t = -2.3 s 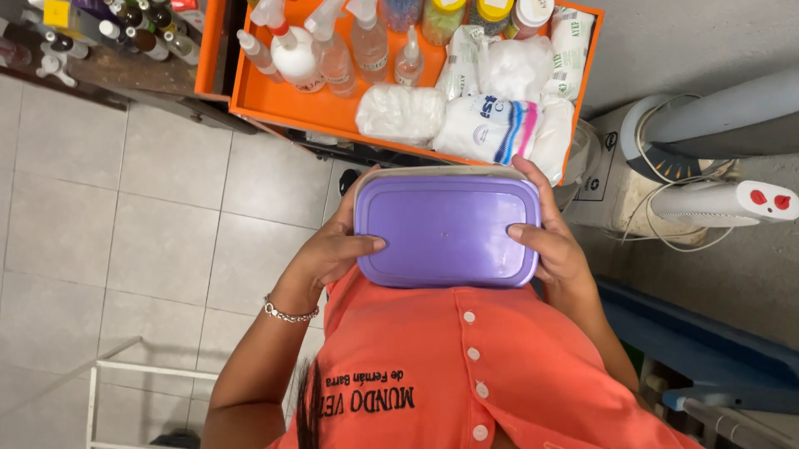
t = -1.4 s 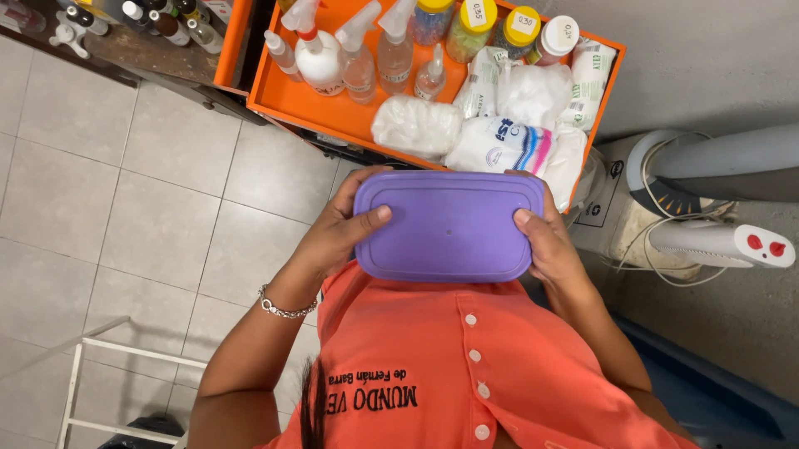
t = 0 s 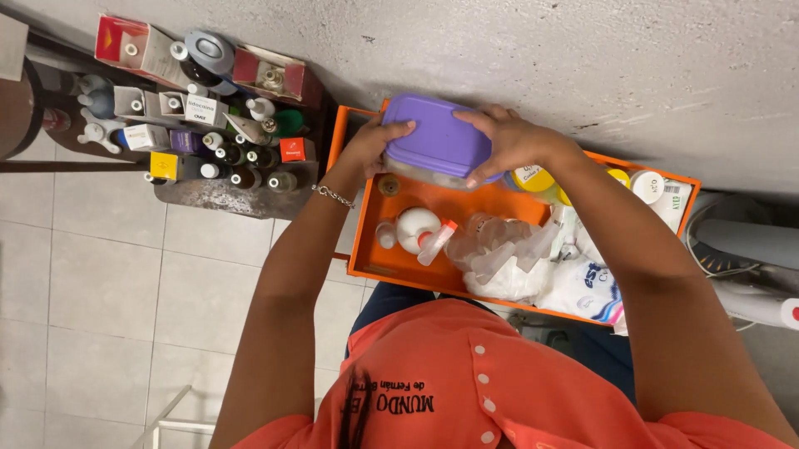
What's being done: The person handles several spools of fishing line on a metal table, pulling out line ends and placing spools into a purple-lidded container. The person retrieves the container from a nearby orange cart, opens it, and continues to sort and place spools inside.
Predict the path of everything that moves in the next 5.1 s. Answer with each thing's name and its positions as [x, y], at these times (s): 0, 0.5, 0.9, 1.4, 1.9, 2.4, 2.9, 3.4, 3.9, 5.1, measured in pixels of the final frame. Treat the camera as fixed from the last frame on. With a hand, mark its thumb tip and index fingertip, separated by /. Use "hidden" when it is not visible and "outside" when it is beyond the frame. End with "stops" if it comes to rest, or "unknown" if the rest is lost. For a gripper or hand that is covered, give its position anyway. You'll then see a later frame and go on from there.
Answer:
purple plastic lid: [442, 137] [445, 154] [719, 301] [603, 301] [628, 327] outside outside outside outside outside
translucent plastic container: [434, 165] [441, 169] [672, 274] [589, 302] [605, 317] outside outside outside outside outside
left hand: [419, 121]/[396, 111] [421, 143]/[406, 108] [640, 343]/[590, 221] [576, 322]/[545, 264] [589, 342]/[545, 275] outside outside outside outside outside
right hand: [469, 188]/[460, 108] [488, 219]/[450, 123] [682, 336]/[718, 235] [602, 338]/[599, 278] [620, 367]/[620, 294] outside outside outside outside outside

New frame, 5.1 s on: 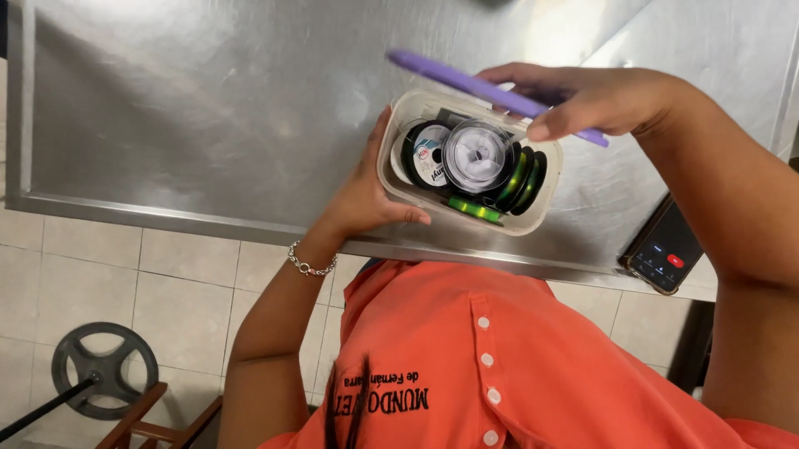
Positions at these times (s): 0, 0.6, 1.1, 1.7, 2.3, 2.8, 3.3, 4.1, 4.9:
purple plastic lid: [494, 96] [583, 64] [578, 139] stops
black Nitanyl spool of bright green line: [431, 153] [431, 153] [429, 155] [389, 109] [445, 50] outside [313, 42] [276, 92] [277, 111]
left hand: [429, 222]/[384, 108] [404, 148]/[401, 122] [430, 154]/[393, 145] [360, 103]/[353, 104] [404, 110]/[378, 69] [325, 49]/outside [321, 68]/[288, 41] [297, 117]/[265, 86] [279, 120]/[267, 114]
right hand: [532, 138]/[470, 90] [561, 123]/[605, 40] [467, 201]/[451, 124] [480, 187]/[461, 127] [469, 27]/[475, 18] outside [401, 41]/outside [393, 37]/[389, 43] [474, 158]/[433, 124]

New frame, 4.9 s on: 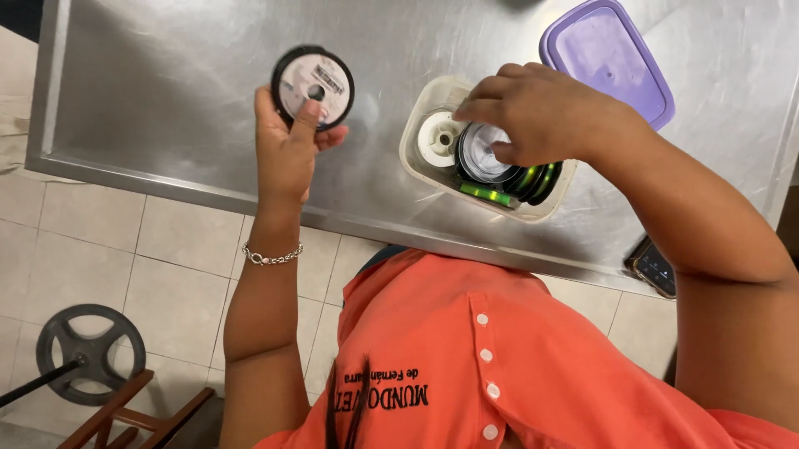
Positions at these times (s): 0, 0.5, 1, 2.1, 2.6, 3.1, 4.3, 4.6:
black Nitanyl spool of bright green line: [313, 89] [335, 118] stops
clear spool with blue label: [487, 151] [546, 89] [649, 13] [585, 11] [482, 70] [408, 103] [471, 25] [486, 28]
left hand: [313, 99]/[301, 94] [330, 125]/[306, 104] [528, 80]/[517, 13] [487, 75]/[497, 75] [483, 78]/[444, 100] [459, 35]/[460, 46] [452, 101]/[453, 104] [435, 90]/[434, 101]
right hand: [496, 152]/[458, 117] [569, 113]/[556, 55] [659, 19]/[670, 4] [583, 29]/outside [487, 79]/outside [500, 51]/[499, 0] [499, 68]/[463, 51] [533, 44]/[490, 48]

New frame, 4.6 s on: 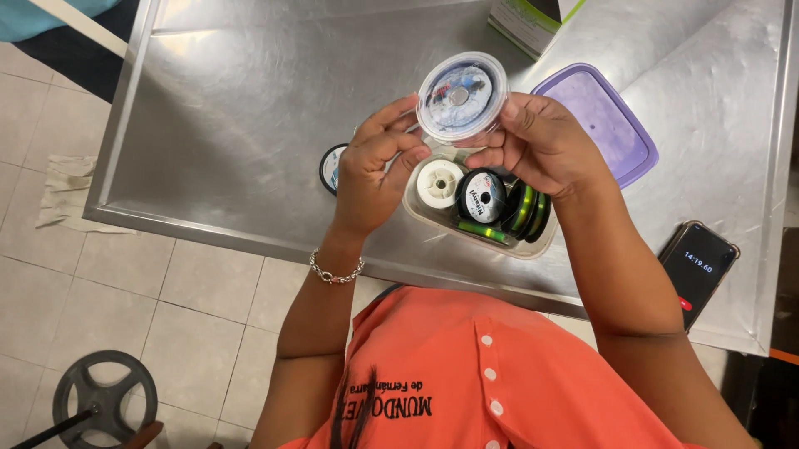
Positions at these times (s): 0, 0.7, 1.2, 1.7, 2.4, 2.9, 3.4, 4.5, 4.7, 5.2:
clear spool with blue label: [461, 96] [417, 136] [375, 101] [360, 117] stops
black Nitanyl spool of green line: [483, 197] [483, 197] [483, 197] [483, 197] [490, 204] [468, 92] [415, 15] [459, 54] [454, 56] [430, 145]
left hand: [423, 146]/[423, 154] [381, 97]/[397, 113] [361, 89]/[356, 84] [349, 102]/[339, 106] [431, 158]/[426, 146] [445, 114]/[441, 87] [392, 40]/[391, 8] [422, 97]/[433, 100] [423, 97]/[430, 104] [406, 64]/[393, 85]
right hand: [505, 106]/[470, 110] [453, 140]/[447, 148] [484, 103]/[473, 98] [501, 138]/[490, 131] [497, 193]/[496, 185] [535, 103]/[540, 78] [484, 89]/[525, 6] [459, 91]/[480, 8] [448, 84]/[474, 4] [447, 181]/[424, 97]

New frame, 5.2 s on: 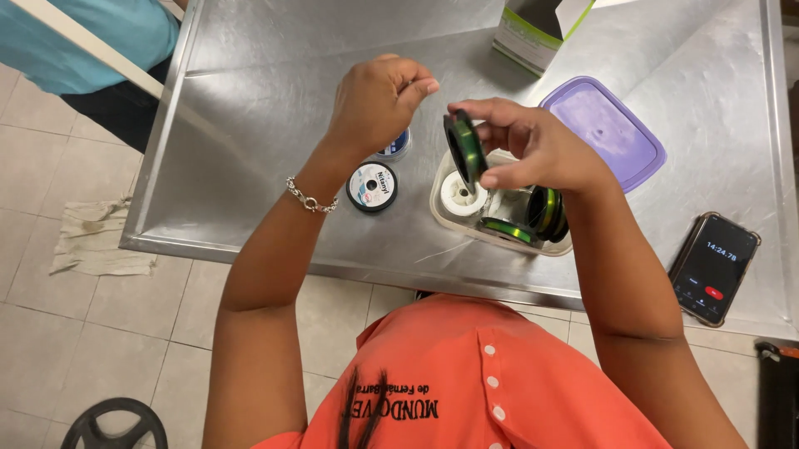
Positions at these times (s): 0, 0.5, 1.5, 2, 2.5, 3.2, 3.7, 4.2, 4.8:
black Nitanyl spool of green line: [466, 150] [546, 87] [675, 143] [668, 188] [686, 186] [693, 194] [691, 193] [672, 189] [606, 193]
left hand: [433, 83]/[421, 102] [492, 155]/[499, 163] [592, 197]/[586, 204] [612, 126]/[596, 134] [651, 137]/[603, 162] [653, 169]/[643, 185] [616, 187]/[623, 177] [636, 223]/[631, 233] [572, 173]/[577, 166]
right hand: [481, 183]/[455, 108] [551, 121]/[550, 54] [678, 201]/[669, 78] [690, 228]/[633, 124] [700, 227]/[634, 128] [700, 224]/[638, 129] [734, 226]/[645, 125] [709, 212]/[639, 125] [642, 214]/[576, 132]

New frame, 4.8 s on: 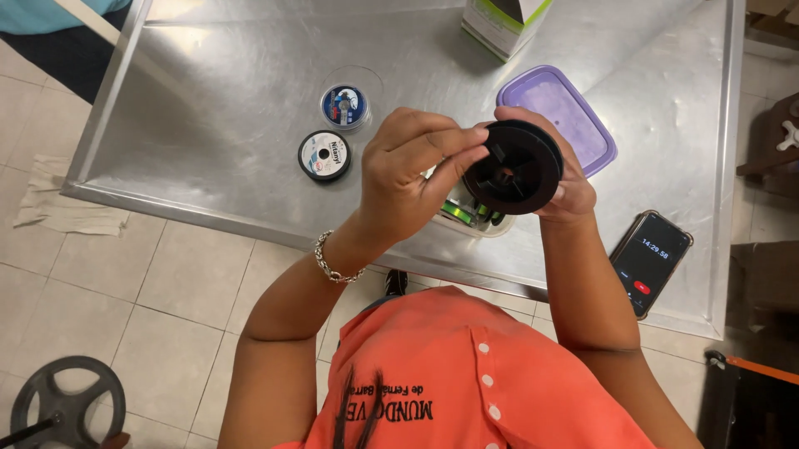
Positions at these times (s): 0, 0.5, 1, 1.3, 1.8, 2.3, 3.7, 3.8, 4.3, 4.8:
black Nitanyl spool of green line: [511, 167] [433, 148] [317, 100] [342, 100] stops
black Nitanyl spool of green line: [457, 213] [457, 213] [457, 213] [457, 213] [445, 212] [485, 133] [280, 19] [235, 2] hidden hidden
left hand: [482, 145]/[480, 135] [453, 175]/[442, 135] [303, 92]/[299, 86] [331, 89]/[319, 89] [434, 218]/[440, 197] [448, 176]/[457, 151] [251, 37]/[276, 20] outside outside outside
right hand: [551, 194]/[504, 110] [429, 191]/[449, 99] [461, 155]/[466, 112] [497, 161]/[498, 132] [453, 221]/[463, 216] [525, 140]/[512, 141] [465, 141]/[458, 149] [458, 153]/[452, 153] [468, 141]/[470, 142] [513, 96]/[512, 46]

